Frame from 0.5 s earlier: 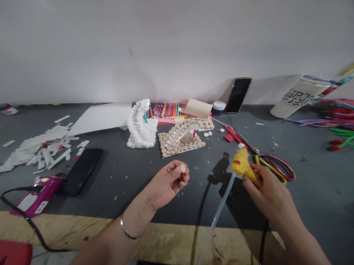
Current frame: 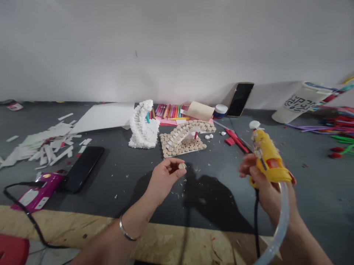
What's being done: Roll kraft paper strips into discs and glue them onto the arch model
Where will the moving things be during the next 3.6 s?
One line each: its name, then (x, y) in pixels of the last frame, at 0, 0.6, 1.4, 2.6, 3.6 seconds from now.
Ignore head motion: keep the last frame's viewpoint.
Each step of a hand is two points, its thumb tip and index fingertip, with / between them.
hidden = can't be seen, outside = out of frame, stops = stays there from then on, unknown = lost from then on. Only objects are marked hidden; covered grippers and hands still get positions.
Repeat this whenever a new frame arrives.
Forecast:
small rolled kraft paper disc: (182, 166) (191, 177) (191, 178) (183, 171) (185, 169)
yellow hot glue gun: (269, 158) (230, 177) (222, 185) (228, 184) (218, 189)
left hand: (188, 169)/(184, 163) (190, 178)/(195, 174) (188, 179)/(193, 179) (184, 173)/(181, 170) (188, 170)/(184, 166)
right hand: (248, 166)/(250, 160) (222, 184)/(216, 183) (217, 190)/(215, 195) (219, 193)/(220, 196) (217, 206)/(213, 201)

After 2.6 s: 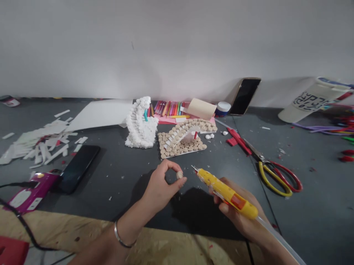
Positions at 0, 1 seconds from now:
yellow hot glue gun: (227, 194) (217, 201)
right hand: (218, 202)/(219, 203) (214, 217)/(210, 208)

